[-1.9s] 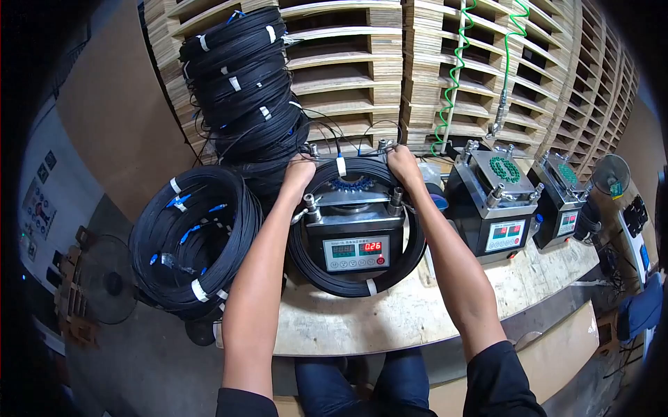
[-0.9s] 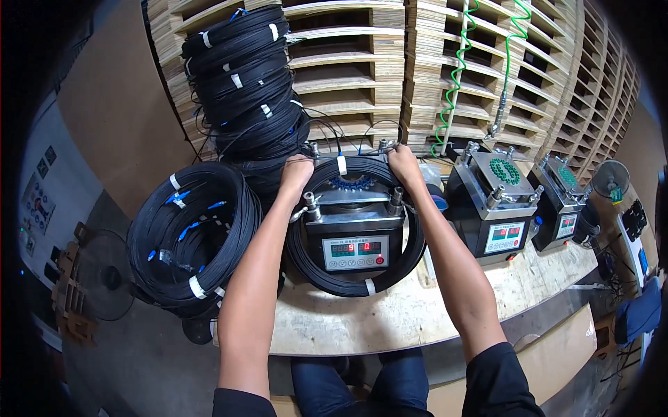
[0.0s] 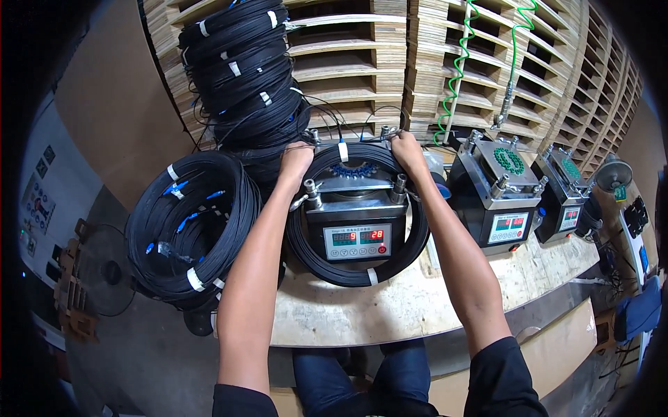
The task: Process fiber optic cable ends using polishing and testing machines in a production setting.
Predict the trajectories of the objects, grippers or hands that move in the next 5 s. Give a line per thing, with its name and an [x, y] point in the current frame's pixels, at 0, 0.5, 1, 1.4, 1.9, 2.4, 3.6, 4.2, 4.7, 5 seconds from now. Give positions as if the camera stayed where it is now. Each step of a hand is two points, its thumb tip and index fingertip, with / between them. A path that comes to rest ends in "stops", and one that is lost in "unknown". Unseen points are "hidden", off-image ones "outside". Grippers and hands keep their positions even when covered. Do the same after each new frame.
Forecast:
left hand: [313, 148]/[317, 148] [312, 147]/[317, 149] [311, 150]/[320, 150] [309, 149]/[319, 142] [312, 147]/[319, 148] [311, 151]/[321, 146] [305, 148]/[313, 146] [300, 147]/[311, 147] stops
right hand: [397, 134]/[397, 139] [397, 135]/[397, 140] [396, 135]/[397, 140] [396, 135]/[396, 137] [394, 135]/[395, 140] [397, 134]/[399, 140] [392, 123]/[391, 138] [389, 126]/[390, 132] [382, 124]/[395, 117] [370, 131]/[380, 119]

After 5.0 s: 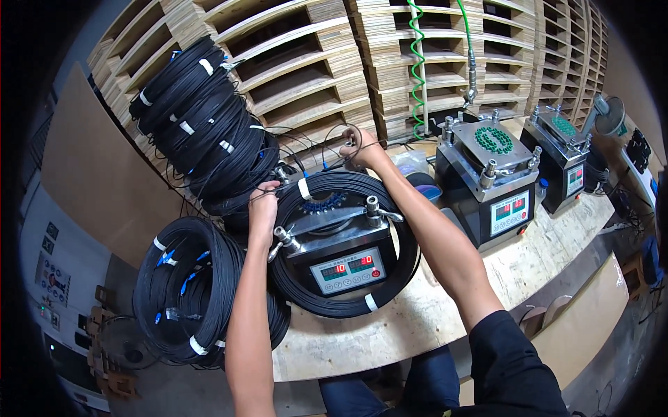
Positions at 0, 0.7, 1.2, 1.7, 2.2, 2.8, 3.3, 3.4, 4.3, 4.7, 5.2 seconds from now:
left hand: [272, 187]/[282, 184] [281, 180]/[274, 171] [283, 161]/[288, 165] [287, 159]/[290, 160] [283, 150]/[309, 159] [292, 242]/[280, 231] [290, 242]/[285, 241] [308, 240]/[302, 243] [320, 235]/[275, 207] stops
right hand: [343, 149]/[350, 133] [366, 159]/[363, 156] [378, 153]/[375, 154] [381, 151]/[378, 156] [382, 151]/[379, 155] [381, 149]/[380, 151] [382, 152]/[377, 154] [382, 152]/[377, 154] [400, 198]/[408, 207] [396, 216]/[403, 206] [400, 220]/[403, 212]

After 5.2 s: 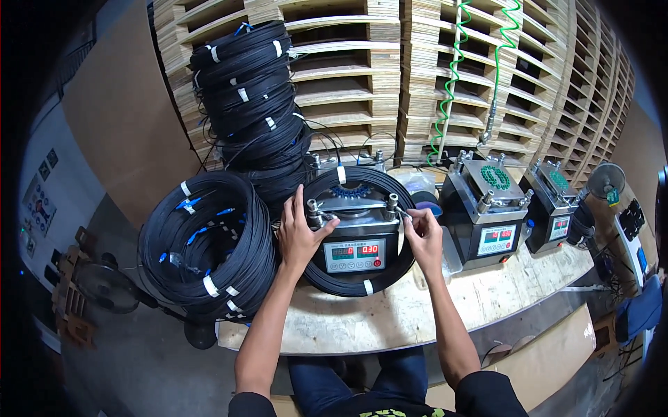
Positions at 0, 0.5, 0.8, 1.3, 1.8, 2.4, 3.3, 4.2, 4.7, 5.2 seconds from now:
coil of black fiber optic cable: [355, 231] [355, 231] [355, 231] [355, 231] [355, 231] [354, 232] [349, 232] [355, 231] [364, 249] [371, 348]
left hand: [341, 220]/[302, 186] [343, 222]/[303, 187] [341, 223]/[302, 188] [343, 224]/[303, 190] [341, 221]/[300, 189] [342, 156]/[344, 154] [328, 144]/[324, 141] [308, 223]/[293, 203] [306, 248]/[289, 222] [322, 337]/[311, 317]
right hand: [408, 220]/[411, 214] [368, 218]/[373, 217] [361, 138]/[361, 135] [367, 171]/[366, 165] [356, 156]/[364, 154] [367, 170]/[375, 166] [370, 156]/[378, 154] [406, 221]/[417, 195] [425, 234]/[434, 206] [417, 326]/[423, 307]

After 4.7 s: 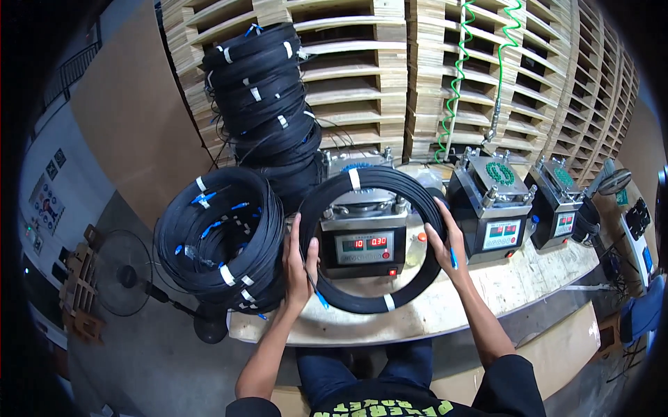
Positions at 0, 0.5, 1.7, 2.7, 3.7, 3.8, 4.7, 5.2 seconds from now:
coil of black fiber optic cable: [373, 240] [379, 337] [370, 328] stops
square metal fixture plate with blue holders: [358, 175] [358, 175] [358, 175] [352, 148] [326, 144] [327, 143] [319, 144] [310, 149]
left hand: [317, 239]/[301, 214] [331, 327]/[321, 307] [320, 260]/[324, 256] [337, 166]/[329, 153] [327, 172]/[323, 179] [327, 171]/[323, 178] [319, 173]/[314, 186] [312, 177]/[308, 181]
right hand: [431, 225]/[439, 199] [424, 316]/[429, 298] [459, 252]/[441, 247] [384, 135]/[389, 142] [361, 152]/[349, 129] [361, 155]/[348, 132] [446, 120]/[441, 114] [481, 131]/[491, 125]

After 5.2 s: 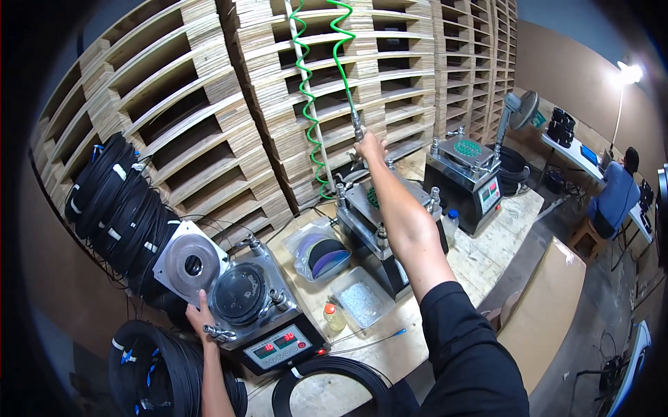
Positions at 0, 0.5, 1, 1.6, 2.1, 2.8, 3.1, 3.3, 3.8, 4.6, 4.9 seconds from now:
square metal fixture plate with blue holders: [191, 264] [203, 253] [210, 248] [213, 247] [210, 247] [219, 244] [215, 247] [216, 246] [215, 245] [195, 262] [195, 262]
metal spray gun on green coiled hose: [360, 141] [301, 188] [237, 307] [262, 299] [248, 310] [226, 271] [195, 276] [179, 287] [244, 259] [292, 277] [294, 291]
left hand: [208, 286]/[209, 288] [217, 278]/[219, 285] [219, 275]/[222, 279] [221, 274]/[224, 279] [220, 274]/[223, 279] [233, 277]/[229, 279] [231, 278]/[228, 281] [231, 278]/[229, 282] [230, 279]/[228, 281] [262, 297]/[256, 278] [254, 300]/[260, 284]
right hand: [364, 146]/[374, 133] [302, 176]/[305, 165] [246, 289]/[243, 270] [268, 280]/[267, 272] [255, 287]/[256, 278] [234, 246]/[234, 239] [212, 247]/[211, 240] [196, 250]/[197, 244] [253, 230]/[254, 227] [295, 258]/[294, 247] [298, 271]/[296, 259]

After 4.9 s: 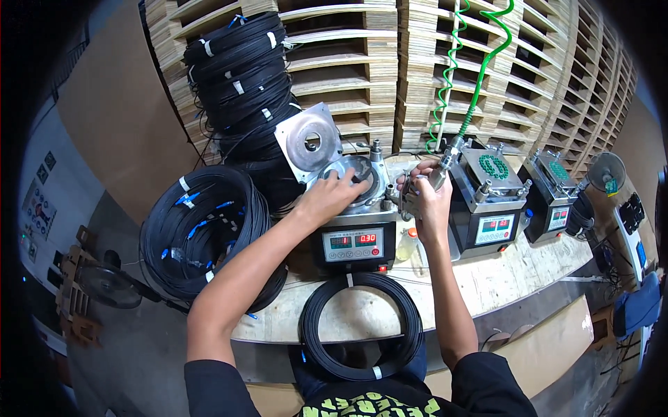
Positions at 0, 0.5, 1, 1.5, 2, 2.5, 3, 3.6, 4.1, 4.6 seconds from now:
metal spray gun on green coiled hose: [425, 183] [380, 186] [387, 179] [406, 173] [392, 185] [415, 181] [464, 144] [482, 120] stops
dark round polishing pad: [348, 177] [331, 151] [332, 149] [352, 180] stops
small clear bottle with orange cap: [407, 244] [407, 244] [407, 244] [407, 244] [407, 244] [407, 244] [407, 244] [407, 244] [407, 244] [421, 206]
left hand: [355, 193]/[368, 181] [329, 166]/[324, 145] [328, 166]/[325, 144] [342, 192]/[353, 179] [346, 199]/[354, 188] [353, 193]/[358, 186] [289, 164]/[282, 161] [299, 170]/[304, 171] [305, 165]/[310, 165] [308, 169]/[313, 172]
right hand: [421, 177]/[423, 167] [381, 179]/[385, 173] [395, 170]/[400, 166] [410, 167]/[413, 160] [396, 180]/[399, 175] [421, 174]/[423, 168] [452, 141]/[452, 137] [480, 120]/[486, 117] [427, 246]/[426, 226] [422, 213]/[431, 194]

